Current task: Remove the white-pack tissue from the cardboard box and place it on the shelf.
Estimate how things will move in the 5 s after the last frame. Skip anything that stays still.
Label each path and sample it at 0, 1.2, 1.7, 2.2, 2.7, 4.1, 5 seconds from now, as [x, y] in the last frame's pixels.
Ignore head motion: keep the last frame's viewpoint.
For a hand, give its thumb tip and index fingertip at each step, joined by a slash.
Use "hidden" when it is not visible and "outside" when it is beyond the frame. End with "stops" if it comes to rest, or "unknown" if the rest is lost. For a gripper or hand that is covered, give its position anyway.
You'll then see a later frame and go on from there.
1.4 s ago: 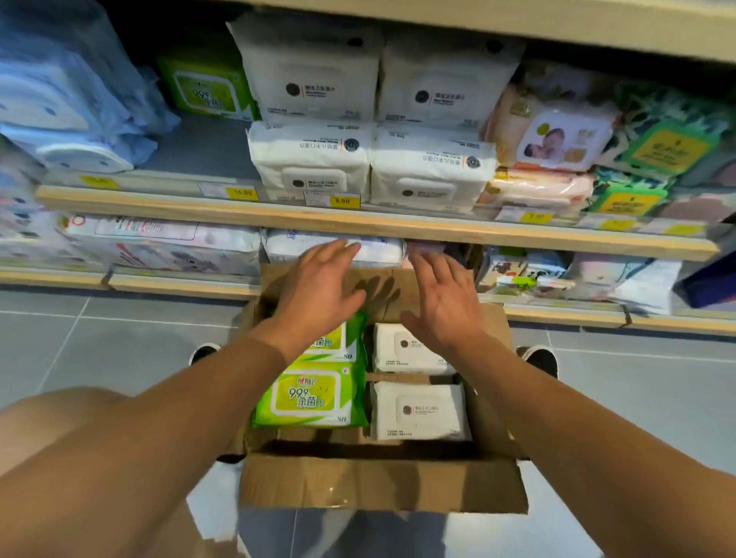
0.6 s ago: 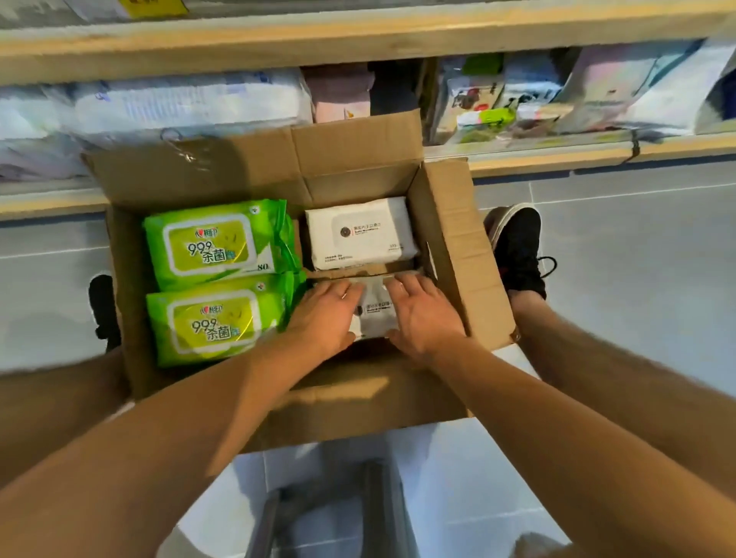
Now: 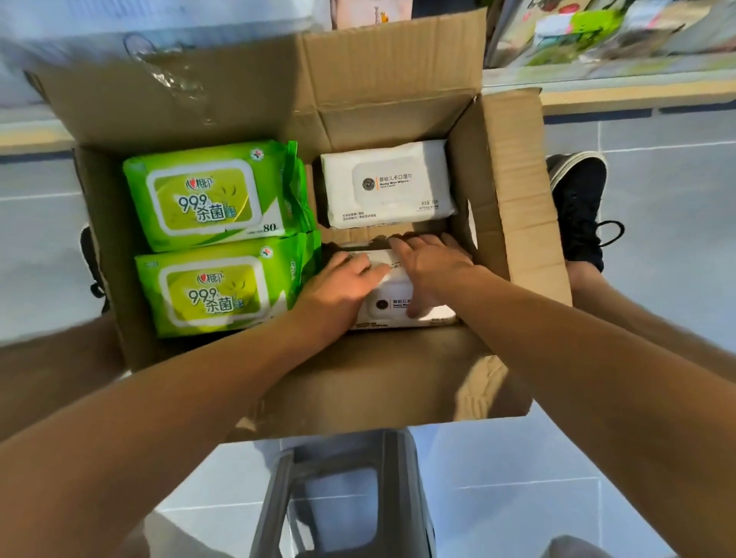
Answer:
white tissue pack: [386, 184] [392, 221] [351, 121] outside outside hidden hidden
white tissue pack: [397, 290] [396, 288] [402, 285] [409, 245] hidden hidden hidden
left hand: [357, 281]/[381, 266] [404, 255]/[391, 197] [360, 191]/[351, 33] unknown
right hand: [408, 317]/[394, 239] [429, 302]/[392, 253] [412, 314]/[396, 221] [401, 310]/[468, 98] unknown

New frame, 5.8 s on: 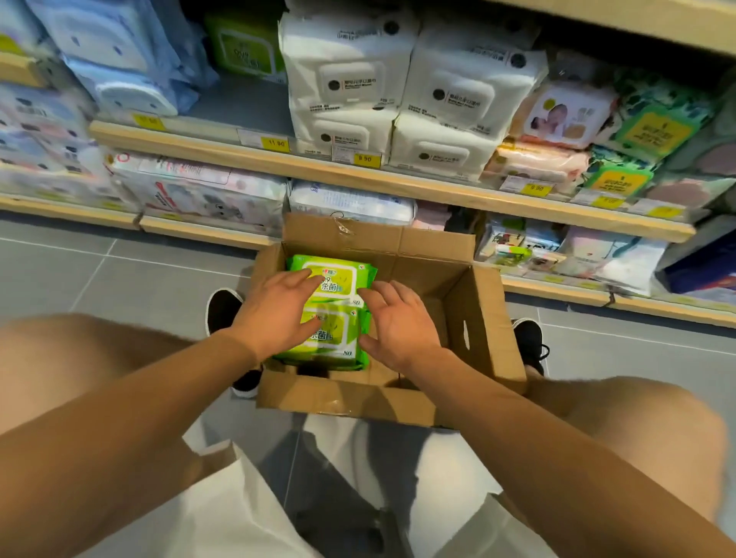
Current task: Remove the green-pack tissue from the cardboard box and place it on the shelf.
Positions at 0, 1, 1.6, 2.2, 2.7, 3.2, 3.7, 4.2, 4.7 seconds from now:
green tissue pack: [324, 331] [313, 344] [349, 331] [432, 325] [427, 316] [440, 303] [369, 241] [218, 113] [201, 68]
green tissue pack: [331, 280] [331, 280] [328, 280] [327, 297] [323, 307] [330, 306] [227, 240] [104, 180] [125, 161]
left hand: [321, 323]/[321, 273] [283, 356]/[297, 315] [305, 298]/[304, 271] [339, 319]/[335, 278] [337, 337]/[341, 285] [352, 313]/[324, 280] [252, 256]/[205, 205] [140, 185]/[61, 133] [152, 166]/[92, 115]
right hand: [357, 334]/[360, 285] [321, 354]/[326, 315] [349, 354]/[348, 299] [416, 350]/[442, 309] [413, 336]/[443, 298] [424, 321]/[460, 285] [352, 265]/[395, 214] [220, 150]/[239, 74] [207, 102]/[195, 30]

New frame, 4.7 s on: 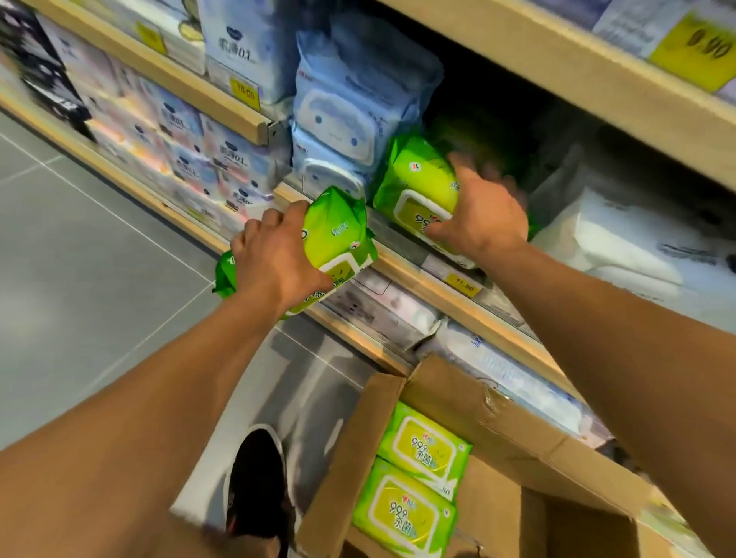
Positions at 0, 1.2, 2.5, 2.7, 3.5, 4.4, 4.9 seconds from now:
green tissue pack: [443, 201] [452, 191] [475, 226] stops
green tissue pack: [305, 253] [327, 257] [483, 181] [482, 179] [483, 170] [472, 165] [472, 165]
left hand: [337, 281]/[303, 205] [360, 287]/[329, 217] [486, 200]/[543, 142] [481, 197]/[527, 155] [465, 194]/[527, 131] [476, 290]/[495, 230] [472, 532]/[487, 456]
right hand: [424, 230]/[451, 157] [431, 223]/[437, 173] [555, 273]/[605, 218] [550, 271]/[600, 217] [555, 260]/[603, 213] [536, 333]/[586, 273] outside/[548, 487]

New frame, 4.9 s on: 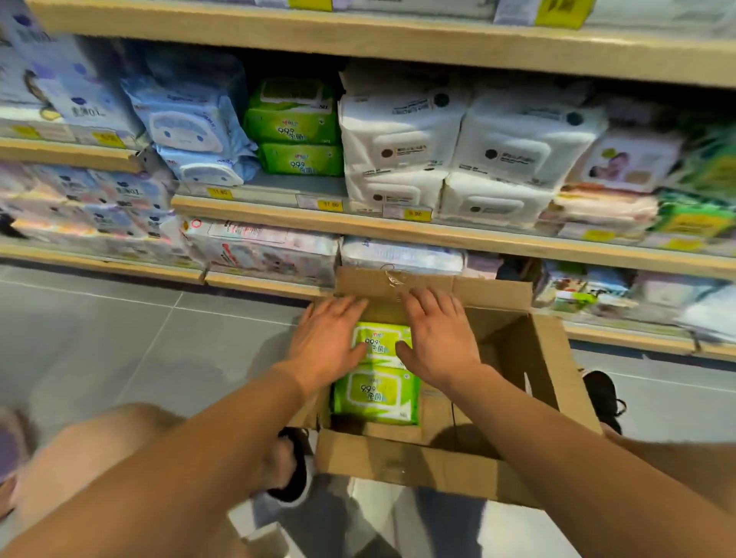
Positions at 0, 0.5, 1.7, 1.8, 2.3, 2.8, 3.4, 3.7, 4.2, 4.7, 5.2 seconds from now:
green tissue pack: [376, 392] [376, 392] [418, 422] [423, 429] [422, 443] [431, 426] [393, 281] [323, 194] [310, 162] [299, 186] [299, 188]
green tissue pack: [379, 344] [379, 344] [381, 344] [380, 346] [376, 359] [384, 347] [269, 250] [183, 230] [173, 201] [202, 145] [282, 114]
left hand: [367, 342]/[363, 295] [378, 400]/[382, 353] [380, 355]/[383, 322] [381, 358]/[383, 323] [388, 379]/[384, 338] [396, 366]/[380, 323] [294, 265]/[249, 226] [213, 232]/[159, 212] [197, 207]/[144, 179] [228, 171]/[192, 116] [290, 138]/[289, 88]
right hand: [395, 343]/[403, 293] [420, 394]/[423, 355] [432, 420]/[431, 383] [435, 438]/[432, 395] [429, 438]/[422, 394] [432, 431]/[434, 389] [380, 310]/[398, 250] [304, 223]/[315, 157] [285, 169]/[283, 133] [302, 170]/[295, 152] [370, 163]/[365, 117]

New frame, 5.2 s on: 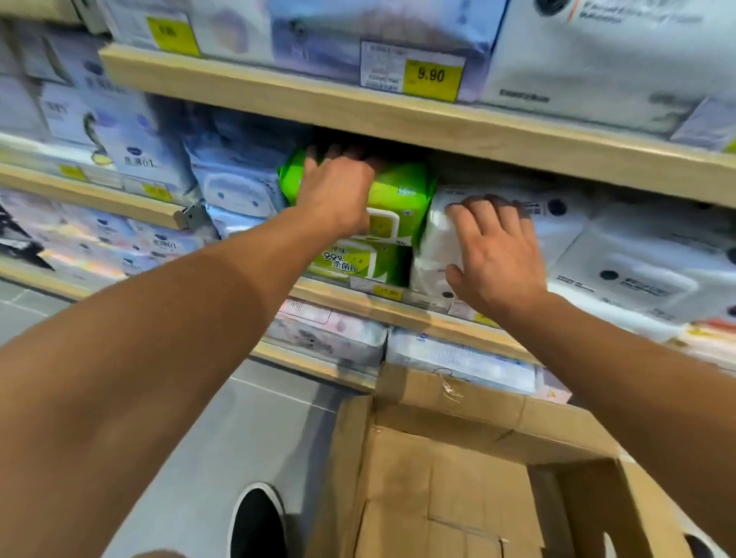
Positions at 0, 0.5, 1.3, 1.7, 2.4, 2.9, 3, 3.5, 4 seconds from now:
green tissue pack: [359, 198] [362, 198] [359, 198] [353, 198] [347, 196] stops
left hand: [364, 226]/[372, 170] [373, 220]/[395, 161] [368, 216]/[377, 165] [353, 217]/[347, 177] [331, 206]/[332, 154] [359, 313]/[361, 260] [367, 306]/[364, 253] [355, 273]/[345, 216] [323, 206]/[309, 167]
right hand: [457, 267]/[458, 215] [452, 267]/[456, 212] [453, 268]/[454, 208] [420, 258]/[422, 195] [372, 231]/[375, 178] [380, 239]/[368, 177] [377, 241]/[368, 177] [378, 232]/[369, 171] [389, 215]/[377, 168]

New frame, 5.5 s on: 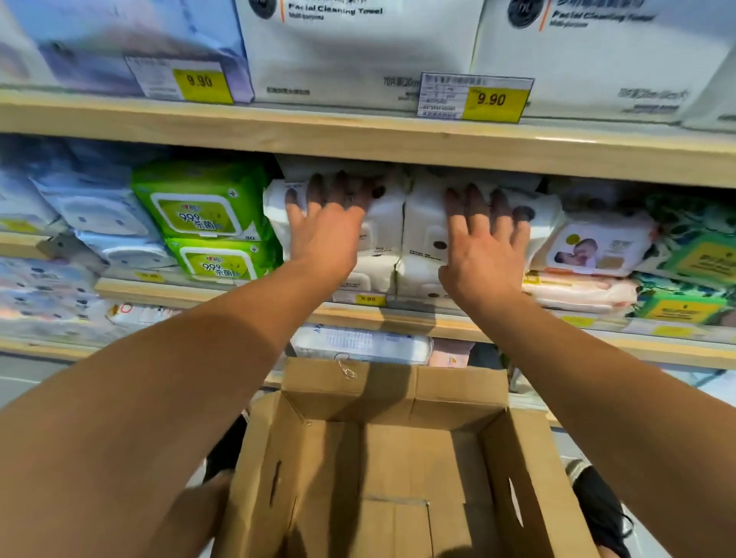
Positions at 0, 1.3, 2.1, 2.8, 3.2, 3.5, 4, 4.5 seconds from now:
left hand: [341, 237]/[351, 215] [377, 242]/[373, 179] [358, 321]/[346, 263] [355, 261]/[341, 212] [369, 225]/[364, 202] [372, 230]/[373, 184] [524, 313]/[525, 252] [621, 413]/[626, 356]
right hand: [453, 259]/[456, 221] [441, 261]/[450, 190] [427, 342]/[441, 280] [449, 282]/[459, 232] [451, 239]/[481, 218] [456, 246]/[482, 204] [574, 350]/[607, 273] [704, 458]/[735, 392]

